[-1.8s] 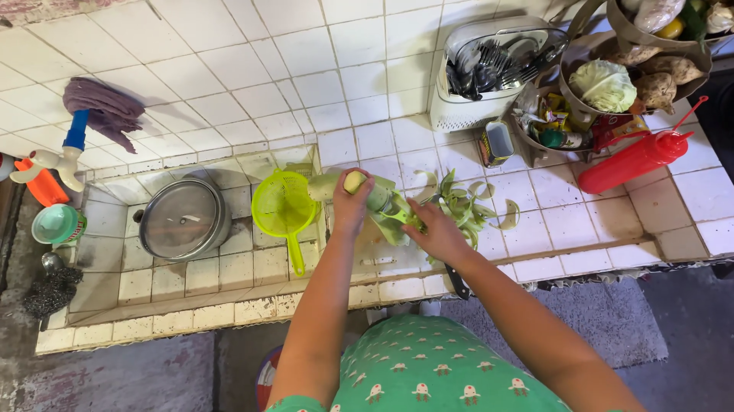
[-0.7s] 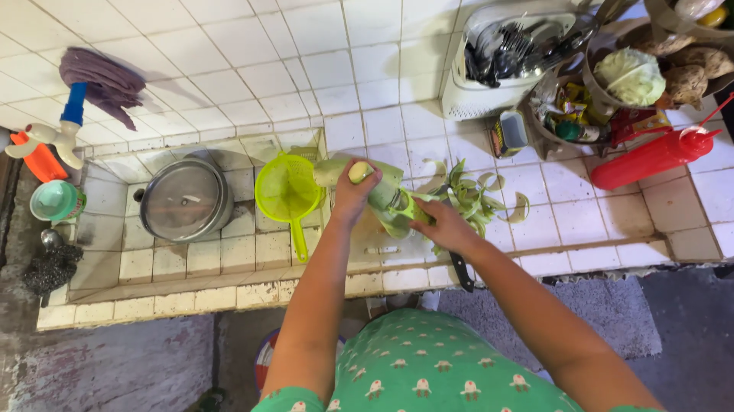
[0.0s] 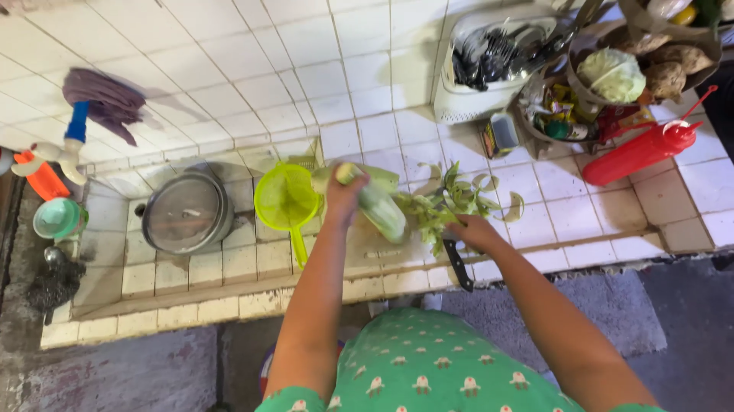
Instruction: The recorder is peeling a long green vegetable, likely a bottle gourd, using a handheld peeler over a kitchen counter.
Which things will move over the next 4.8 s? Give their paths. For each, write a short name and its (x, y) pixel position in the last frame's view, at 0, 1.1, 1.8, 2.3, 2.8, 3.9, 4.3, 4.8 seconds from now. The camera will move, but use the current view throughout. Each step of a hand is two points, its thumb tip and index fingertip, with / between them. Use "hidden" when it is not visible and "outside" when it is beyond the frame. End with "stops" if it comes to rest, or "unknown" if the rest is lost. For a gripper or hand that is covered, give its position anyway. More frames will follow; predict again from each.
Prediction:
lime green vegetable peeler: (442, 230) (443, 225) (410, 216) (434, 221) (407, 223) (408, 221) (455, 231) (412, 213)
left hand: (366, 178)/(354, 165) (373, 171)/(368, 163) (375, 173)/(368, 169) (380, 177)/(370, 169) (360, 172)/(352, 165) (354, 165)/(343, 166) (339, 164)/(329, 168) (356, 164)/(342, 161)
right hand: (448, 228)/(453, 227) (454, 220)/(453, 224) (411, 232)/(413, 201) (437, 225)/(443, 240) (404, 237)/(405, 211) (409, 236)/(411, 209) (451, 251)/(460, 231) (408, 226)/(416, 212)

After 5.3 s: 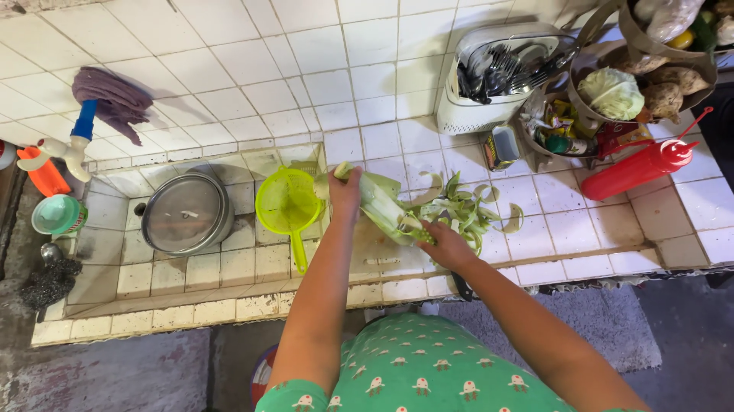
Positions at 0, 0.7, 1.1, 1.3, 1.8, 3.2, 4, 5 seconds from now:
lime green vegetable peeler: (420, 233) (465, 244) (414, 220) (416, 226) (452, 241) (428, 214) (461, 247) (444, 242)
left hand: (358, 168)/(344, 166) (343, 166)/(332, 168) (368, 164)/(348, 164) (365, 161)/(345, 162) (359, 163)/(339, 167) (371, 165)/(351, 162) (362, 168)/(344, 163) (349, 174)/(339, 169)
right hand: (420, 243)/(424, 218) (456, 235)/(457, 245) (412, 232)/(421, 212) (415, 239)/(422, 213) (450, 240)/(455, 241) (434, 219)/(430, 221) (454, 230)/(452, 249) (444, 228)/(445, 243)

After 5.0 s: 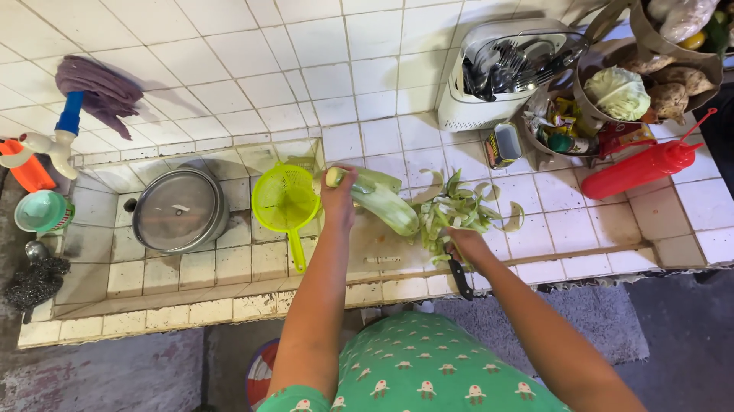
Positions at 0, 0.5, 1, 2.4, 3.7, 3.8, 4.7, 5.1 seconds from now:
partly peeled bottle gourd: (377, 203) (374, 204) (372, 202) (363, 211) stops
lime green vegetable peeler: (447, 243) (424, 222) (457, 237) (425, 231) (407, 228) (405, 230) (413, 232) (439, 242)
left hand: (353, 173)/(342, 168) (352, 177)/(341, 172) (339, 177)/(327, 174) (329, 194)/(319, 187) (322, 192)/(316, 182) (322, 192)/(314, 182) stops
right hand: (448, 229)/(447, 243) (423, 234)/(427, 210) (455, 247)/(464, 229) (428, 245)/(431, 219) (410, 240)/(414, 216) (410, 245)/(412, 220) (415, 247)/(418, 222) (442, 254)/(449, 231)

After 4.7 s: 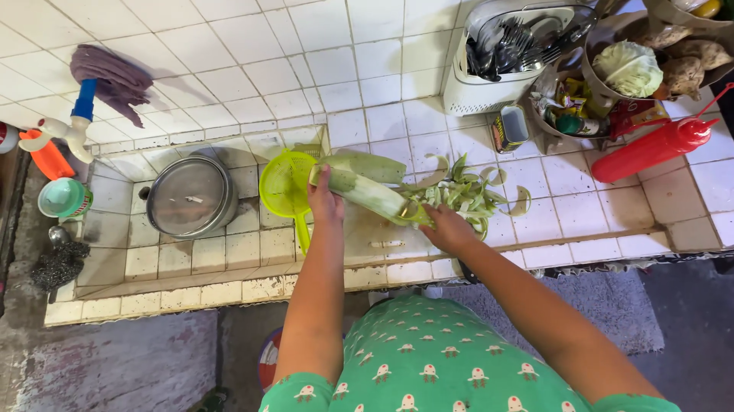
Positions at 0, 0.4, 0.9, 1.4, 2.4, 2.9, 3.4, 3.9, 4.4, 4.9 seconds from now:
lime green vegetable peeler: (419, 214) (445, 224) (417, 211) (446, 221) (412, 219) (451, 225) (414, 211) (447, 219) (407, 209) (428, 219)
right hand: (421, 229)/(423, 204) (448, 237)/(455, 214) (419, 224)/(420, 196) (445, 239)/(448, 228) (418, 234)/(415, 207) (455, 222)/(458, 213) (418, 225)/(420, 199) (450, 234)/(455, 210) (411, 223)/(413, 197) (436, 232)/(434, 206)

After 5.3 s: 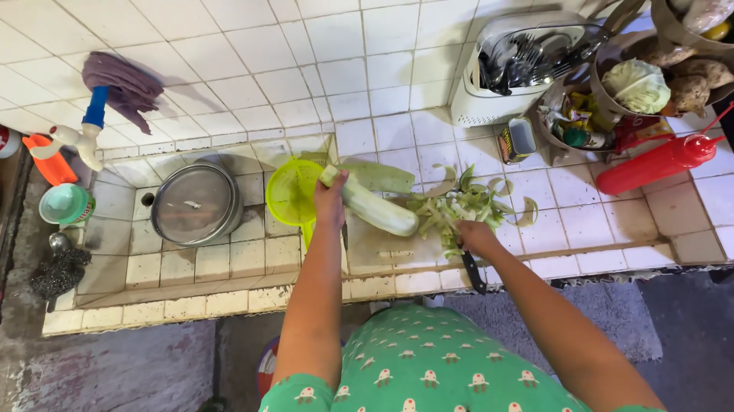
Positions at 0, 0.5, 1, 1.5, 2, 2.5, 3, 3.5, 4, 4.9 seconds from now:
lime green vegetable peeler: (452, 227) (421, 223) (467, 237) (442, 225) (428, 225) (427, 221) (427, 226) (432, 229) (430, 234) (475, 218)
left hand: (344, 174)/(337, 170) (344, 174)/(336, 170) (333, 175)/(327, 173) (333, 175)/(328, 173) (333, 174)/(328, 169) (327, 172)/(323, 171) (319, 183)/(315, 181) (322, 192)/(315, 187) (318, 204)/(315, 220) (401, 231)/(402, 192)
right hand: (458, 223)/(458, 233) (424, 237)/(424, 212) (466, 227)/(471, 227) (440, 234)/(444, 210) (431, 239)/(430, 214) (433, 240)/(433, 213) (432, 243)/(432, 217) (435, 241)/(440, 217) (433, 244)/(434, 216) (478, 216)/(480, 226)

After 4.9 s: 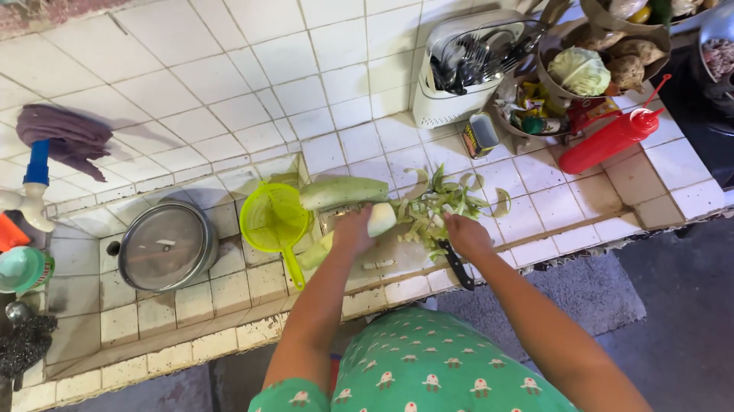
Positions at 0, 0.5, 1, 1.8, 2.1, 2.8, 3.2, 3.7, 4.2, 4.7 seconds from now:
partly peeled bottle gourd: (351, 231) (368, 234) (379, 236) (379, 239) (377, 235) (362, 206) (345, 203) (345, 203) (348, 194) (343, 195)
lime green vegetable peeler: (443, 220) (489, 193) (475, 183) (475, 180) (490, 181) (427, 206) (396, 217) (422, 209) (426, 203) (424, 202)
left hand: (374, 244)/(368, 204) (390, 245)/(383, 205) (399, 242)/(393, 207) (397, 233)/(392, 201) (392, 226)/(387, 200) (352, 184)/(342, 178) (325, 179)/(315, 179) (319, 183)/(308, 181) (323, 179)/(310, 175) (315, 180)/(299, 184)
right hand: (444, 217)/(449, 226) (440, 191)/(451, 196) (424, 188)/(439, 197) (428, 173)/(441, 188) (441, 168)/(457, 183) (423, 214)/(436, 196) (397, 233)/(397, 202) (431, 224)/(425, 195) (432, 200)/(428, 190) (432, 208)/(429, 202)

